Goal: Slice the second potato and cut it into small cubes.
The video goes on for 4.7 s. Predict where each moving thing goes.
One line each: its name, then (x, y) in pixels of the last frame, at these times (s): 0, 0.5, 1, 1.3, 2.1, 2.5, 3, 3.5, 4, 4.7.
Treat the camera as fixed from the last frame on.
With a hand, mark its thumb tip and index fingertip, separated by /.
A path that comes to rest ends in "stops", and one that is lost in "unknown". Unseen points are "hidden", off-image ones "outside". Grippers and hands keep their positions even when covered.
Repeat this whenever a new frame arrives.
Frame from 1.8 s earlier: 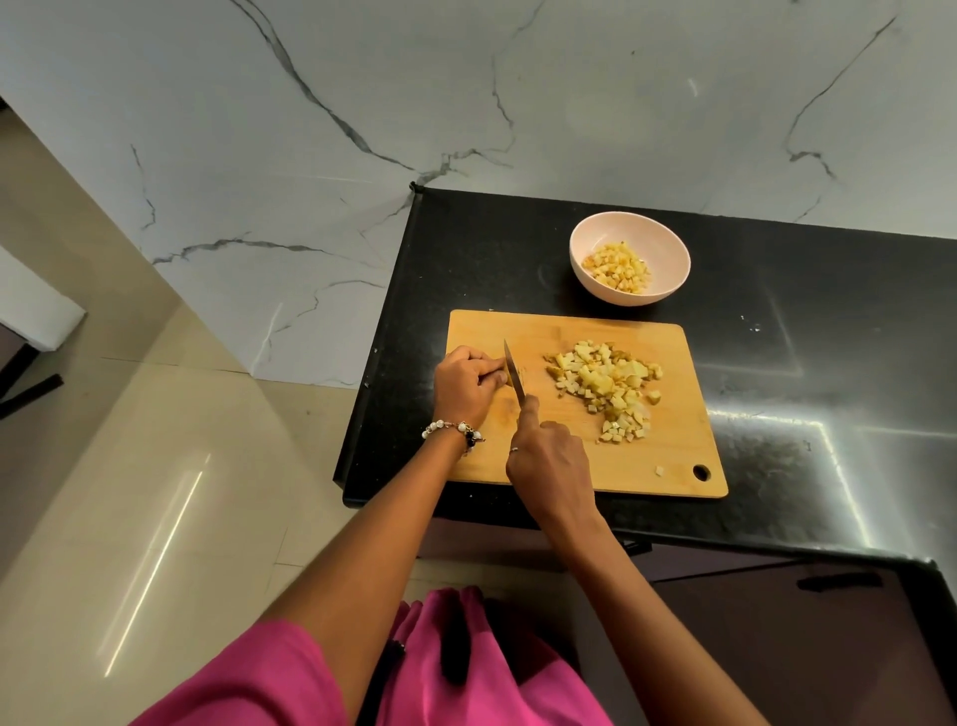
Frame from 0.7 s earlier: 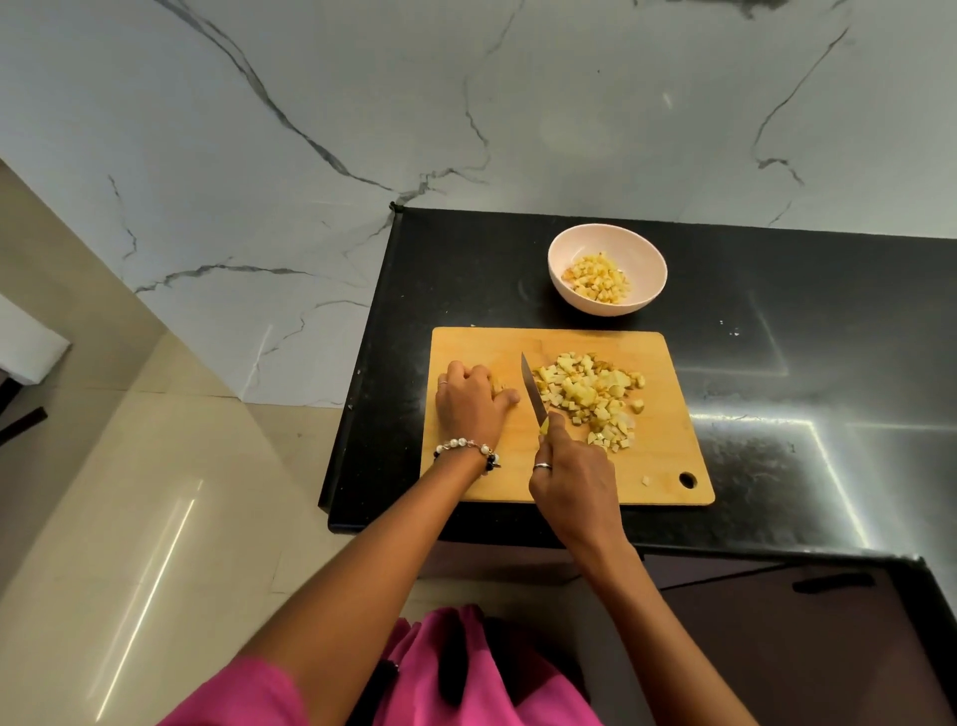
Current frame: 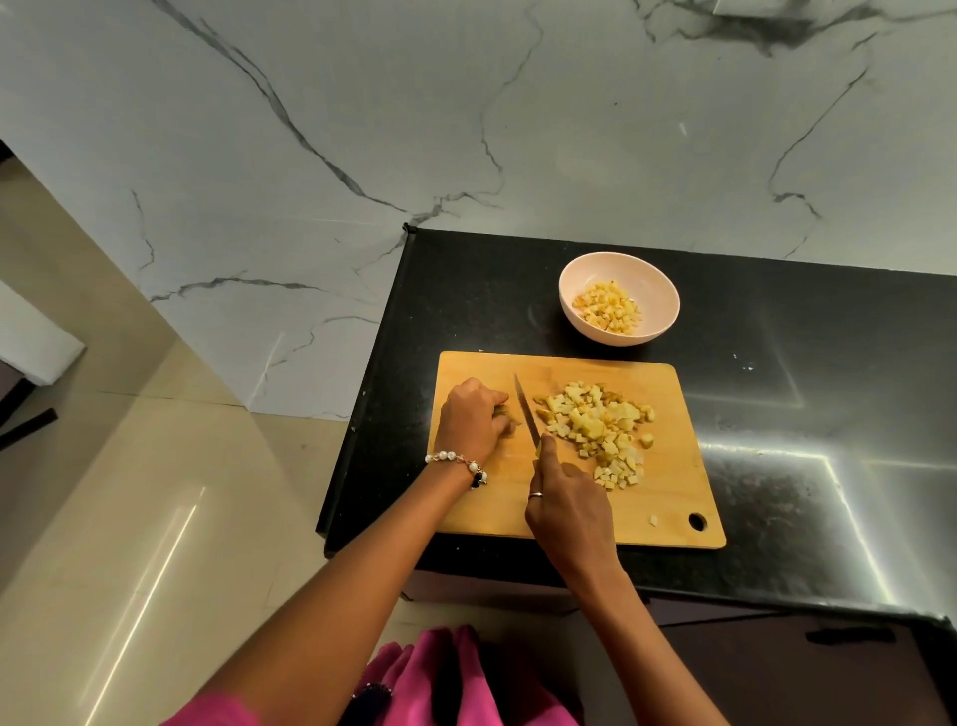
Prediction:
yellow-handled knife: (531, 422) (521, 425) (520, 444) (536, 436) (506, 428) (529, 430) (508, 433) (498, 425) (531, 447) (553, 446)
left hand: (512, 412)/(502, 385) (510, 415)/(502, 394) (510, 413)/(502, 399) (503, 418)/(497, 396) (500, 416)/(493, 373) (498, 417)/(488, 372) (491, 411)/(474, 367) (490, 411)/(475, 367) (475, 407)/(469, 372) (481, 414)/(488, 394)
right hand: (537, 488)/(542, 446) (529, 483)/(537, 448) (538, 551)/(539, 485) (545, 525)/(552, 473) (526, 527)/(528, 468) (544, 486)/(549, 440) (518, 503)/(526, 462) (517, 501)/(519, 454) (540, 535)/(548, 482) (571, 499)/(579, 451)

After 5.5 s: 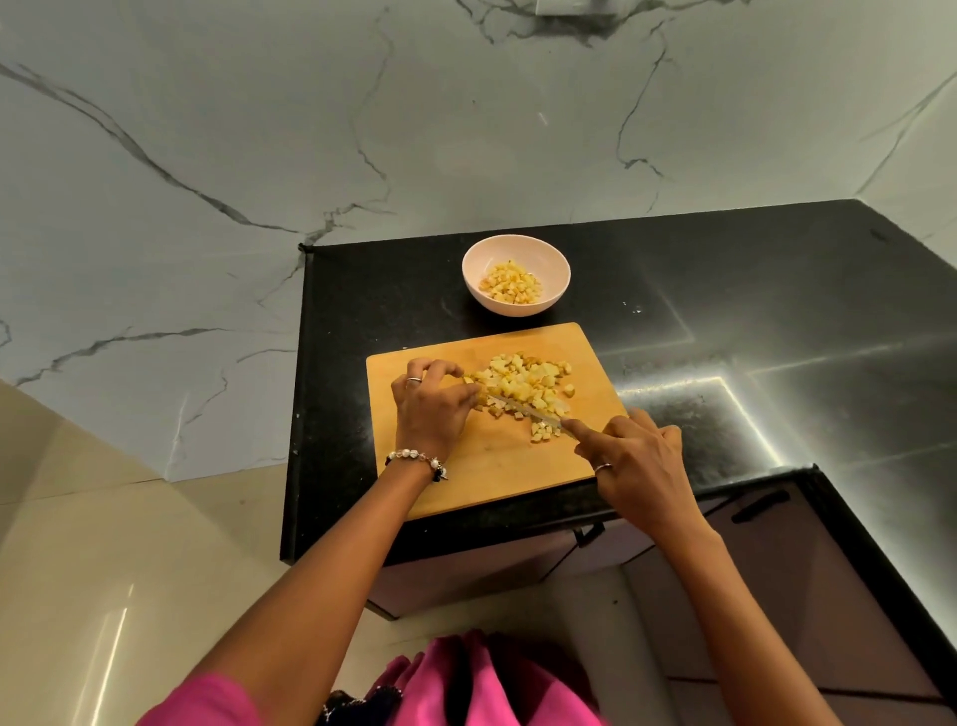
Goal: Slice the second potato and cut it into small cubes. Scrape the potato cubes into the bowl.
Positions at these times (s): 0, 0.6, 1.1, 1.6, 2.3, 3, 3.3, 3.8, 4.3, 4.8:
yellow-handled knife: (541, 416) (557, 421) (588, 376) (581, 367) (635, 329) (565, 373) (544, 356) (545, 318) (555, 309) (550, 285)
wooden cutting board: (496, 415) (496, 415) (496, 415) (500, 414) (505, 387) (453, 366) (463, 361) (478, 334) (470, 317) (465, 324)
pile of potato cubes: (523, 388) (526, 390) (523, 391) (523, 391) (538, 363) (477, 333) (483, 326) (499, 304) (483, 291) (471, 300)
left hand: (477, 403)/(476, 391) (483, 399)/(480, 375) (442, 401)/(429, 369) (418, 398)/(358, 411) (362, 364)/(356, 390) (311, 346)/(298, 369) (320, 332)/(318, 358) (343, 302)/(354, 327) (340, 295)/(352, 317) (338, 303)/(346, 323)
right hand: (584, 454)/(566, 422) (575, 444)/(579, 420) (609, 403)/(612, 422) (601, 384)/(604, 412) (665, 360)/(654, 356) (614, 370)/(603, 364) (594, 348)/(583, 339) (588, 316)/(583, 307) (599, 301)/(589, 295) (592, 282)/(587, 279)

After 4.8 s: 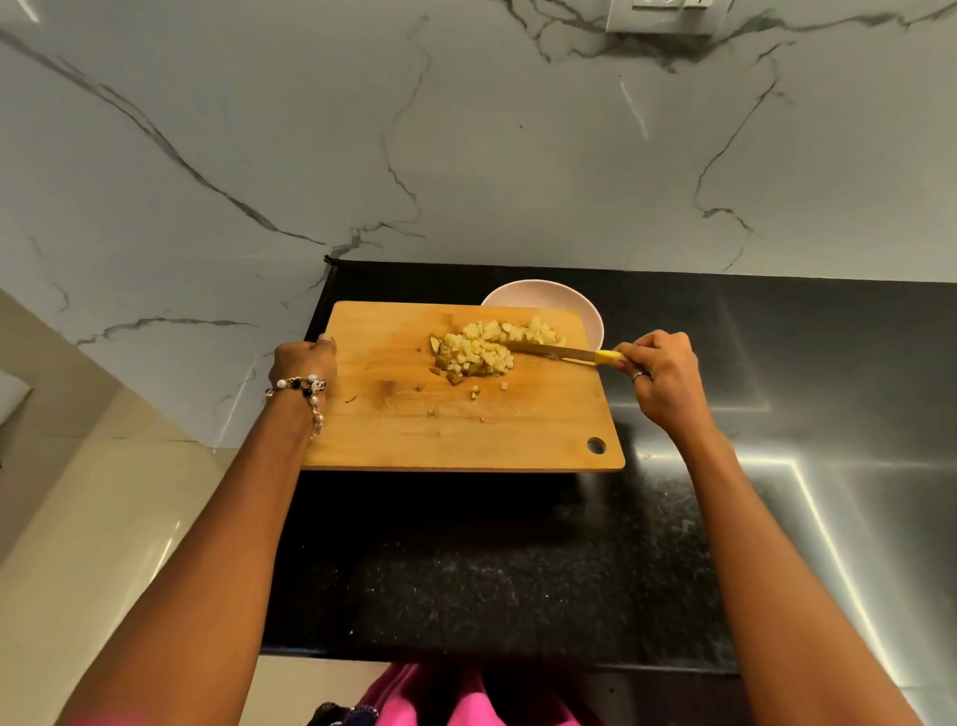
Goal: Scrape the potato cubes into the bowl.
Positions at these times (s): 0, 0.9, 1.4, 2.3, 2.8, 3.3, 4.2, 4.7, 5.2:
yellow-handled knife: (573, 353) (572, 333) (550, 369) (590, 337) (589, 336) (560, 338) (570, 354) (574, 348) (582, 323)
wooden cutting board: (462, 383) (457, 393) (472, 392) (474, 386) (455, 393) (452, 394) (482, 385) (489, 389) (494, 398)
pile of potato cubes: (486, 347) (475, 354) (487, 351) (488, 344) (468, 347) (463, 349) (487, 345) (494, 342) (491, 350)
left hand: (324, 340)/(325, 366) (321, 341)/(320, 369) (334, 334)/(333, 360) (337, 325)/(334, 351) (316, 335)/(311, 359) (315, 333)/(308, 357) (350, 322)/(347, 347) (358, 322)/(354, 346) (364, 320)/(359, 343)
right hand: (623, 360)/(620, 353) (615, 341)/(615, 335) (604, 371)/(593, 360) (637, 343)/(636, 338) (637, 342)/(637, 333) (608, 342)/(601, 334) (625, 357)/(614, 349) (622, 349)/(616, 340) (626, 328)/(627, 320)

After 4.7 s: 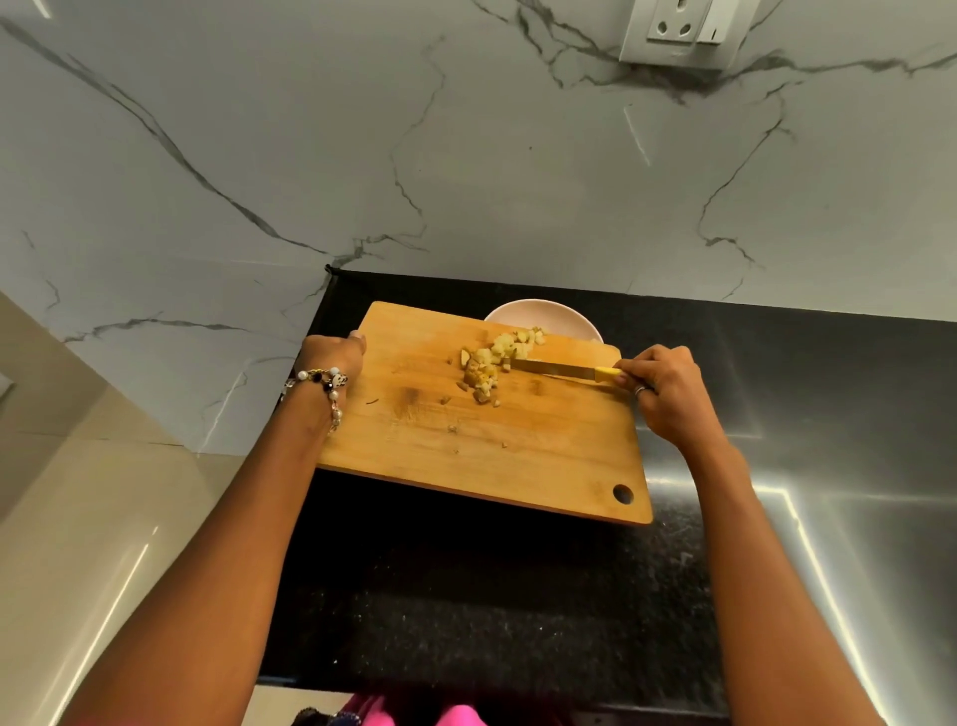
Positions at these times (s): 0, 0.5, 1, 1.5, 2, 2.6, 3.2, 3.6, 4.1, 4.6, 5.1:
yellow-handled knife: (576, 371) (585, 346) (612, 352) (575, 337) (528, 411) (570, 371) (575, 354) (577, 337) (568, 404) (582, 320) (592, 348)
wooden cutting board: (489, 410) (493, 419) (475, 413) (464, 423) (510, 404) (532, 428) (524, 428) (508, 428) (522, 396) (503, 420) (462, 467)
pile of potato cubes: (495, 361) (491, 369) (469, 366) (455, 377) (505, 362) (545, 343) (535, 327) (537, 349) stops
left hand: (358, 336)/(353, 360) (365, 333)/(358, 358) (340, 338)/(335, 364) (322, 352)/(314, 377) (379, 335)/(377, 359) (411, 341)/(409, 361) (399, 343)/(394, 364) (375, 342)/(371, 368) (398, 326)/(380, 339) (369, 340)/(371, 367) (311, 385)/(305, 419)
right hand: (624, 374)/(618, 365) (629, 353)/(629, 345) (658, 363)/(653, 362) (620, 349)/(617, 344) (579, 411)/(569, 395) (616, 376)/(611, 370) (623, 364)/(619, 356) (622, 351)/(623, 341) (620, 407)/(610, 397) (620, 333)/(619, 333) (632, 361)/(631, 373)

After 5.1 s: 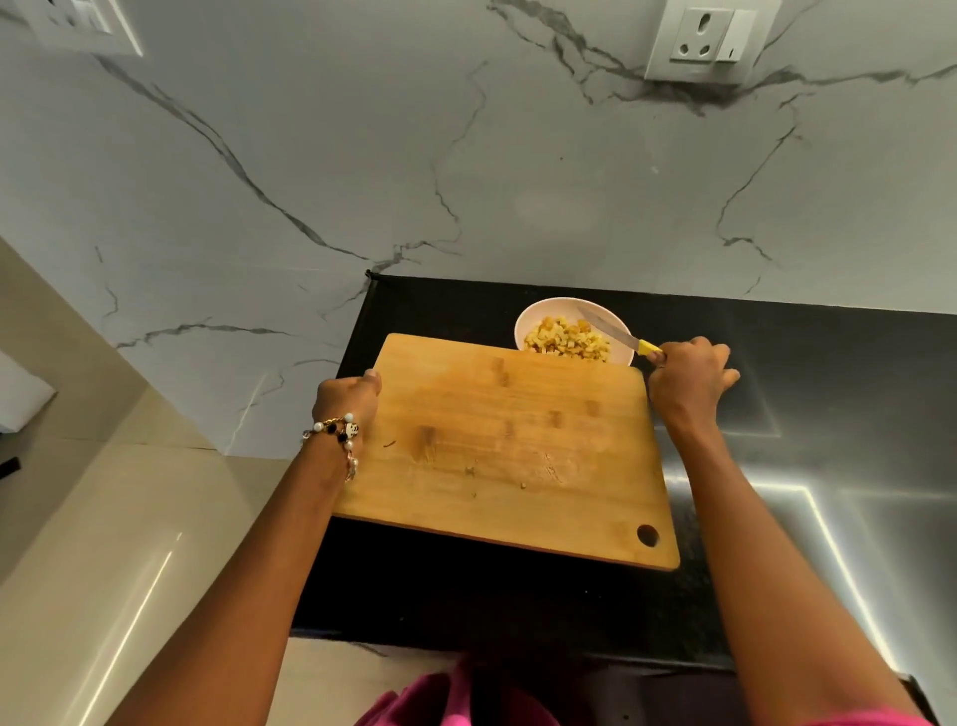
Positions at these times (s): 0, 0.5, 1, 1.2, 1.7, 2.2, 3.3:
yellow-handled knife: (624, 338) (618, 371) (616, 388) (621, 387) (625, 344) (647, 335) (585, 472)
wooden cutting board: (507, 448) (482, 502) (494, 488) stops
left hand: (370, 373)/(368, 402) (344, 441)/(354, 473) (380, 454)/(377, 454) (417, 399)/(406, 377) (568, 366)/(604, 312) (557, 332)/(579, 271) (465, 420)/(479, 387)
right hand: (662, 349)/(660, 361) (655, 402)/(648, 415) (643, 417)/(636, 423) (640, 405)/(641, 407) (660, 378)/(665, 357) (677, 364)/(687, 346) (588, 506)/(597, 520)

